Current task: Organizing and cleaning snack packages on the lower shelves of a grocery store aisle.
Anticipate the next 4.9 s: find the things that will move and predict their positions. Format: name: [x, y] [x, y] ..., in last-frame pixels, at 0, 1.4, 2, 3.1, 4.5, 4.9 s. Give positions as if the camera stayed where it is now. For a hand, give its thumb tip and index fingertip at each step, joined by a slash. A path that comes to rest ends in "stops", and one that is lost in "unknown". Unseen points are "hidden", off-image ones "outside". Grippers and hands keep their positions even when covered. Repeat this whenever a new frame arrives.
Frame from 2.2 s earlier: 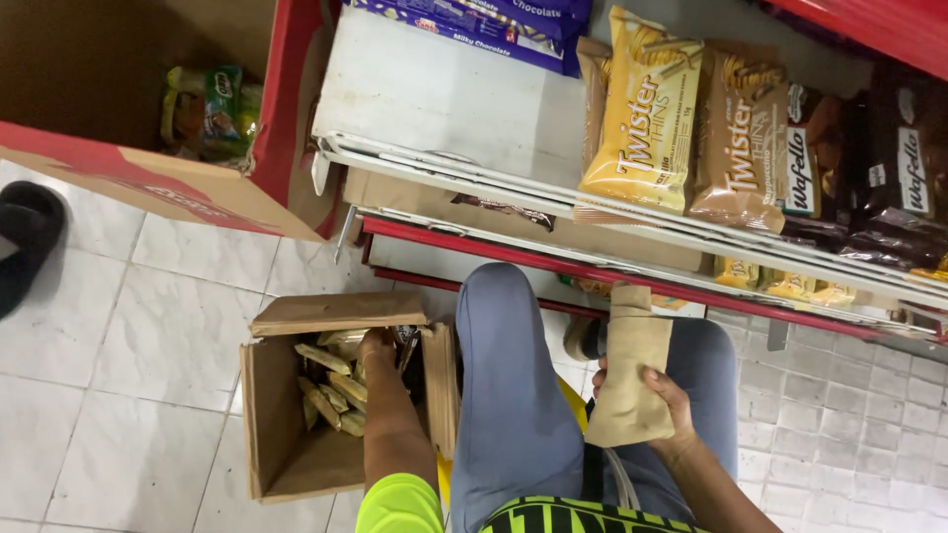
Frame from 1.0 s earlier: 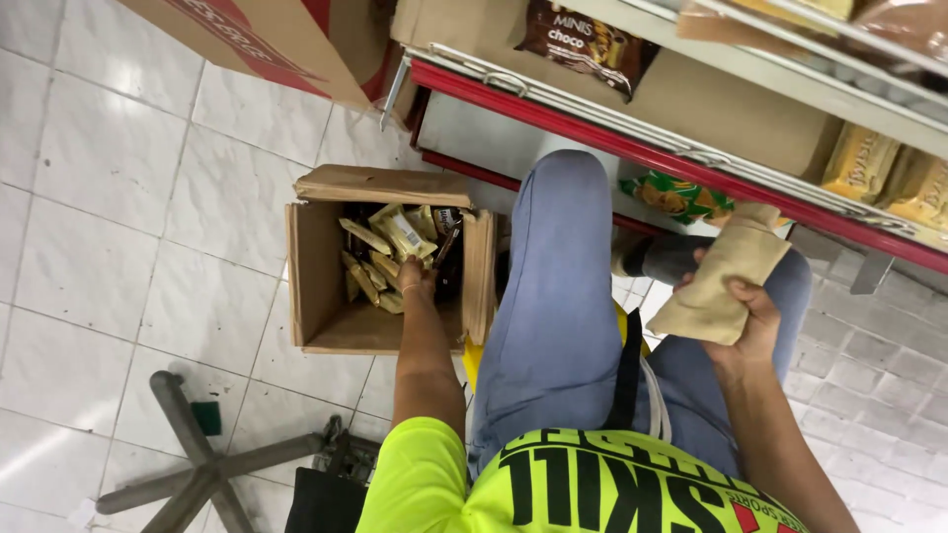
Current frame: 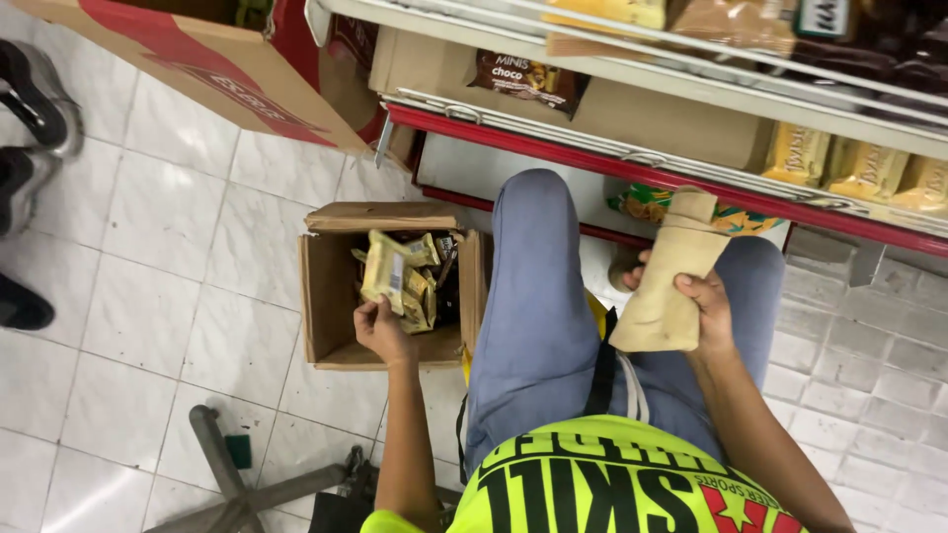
beige cleaning cloth: [670, 275] [644, 282] [603, 292] [684, 264] [742, 312] [738, 310]
small yellow Twister snack pack: [385, 271] [585, 239] [575, 263] [600, 293] [691, 162] [724, 165]
left hand: [380, 298]/[379, 307] [521, 230]/[516, 207] [559, 246]/[580, 232] [583, 286]/[598, 274] [683, 138]/[670, 129] [709, 139]/[684, 126]
right hand: [679, 280]/[658, 252] [621, 281]/[622, 253] [594, 329]/[598, 297] [670, 302]/[673, 266] [751, 300]/[750, 277] [747, 300]/[747, 278]

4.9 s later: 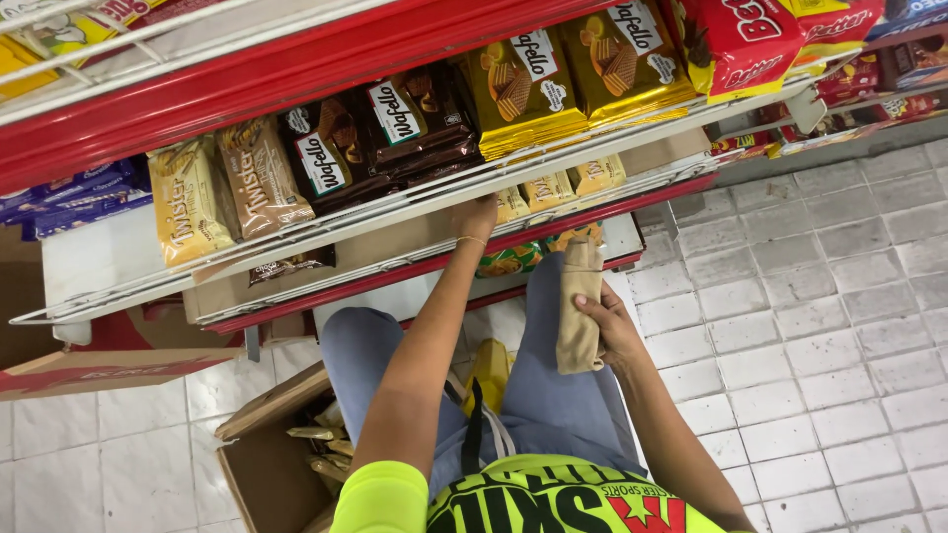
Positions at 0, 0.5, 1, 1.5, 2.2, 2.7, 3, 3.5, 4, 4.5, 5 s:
beige cleaning cloth: [579, 308] [584, 301] [620, 198] [607, 191] [602, 191] [643, 179] [625, 221] [572, 237] [595, 252] [532, 306] [479, 335]
small yellow Twister snack pack: hidden hidden hidden hidden hidden hidden hidden hidden hidden [308, 425] [327, 382]
left hand: [498, 187]/[480, 186] [502, 185]/[490, 188] [498, 184]/[488, 182] [494, 180]/[483, 179] [497, 182]/[484, 179] [437, 234]/[431, 229] [355, 302]/[355, 298] [318, 423]/[318, 420] [379, 402]/[368, 406] [327, 434]/[324, 447] [329, 417]/[317, 397]
right hand: [577, 297]/[573, 278] [581, 293]/[578, 271] [610, 160]/[631, 131] [586, 163]/[590, 133] [581, 169]/[589, 146] [655, 159]/[665, 144] [645, 201]/[629, 171] [585, 217]/[566, 202] [608, 232]/[599, 227] [530, 292]/[533, 261] [481, 327]/[471, 289]

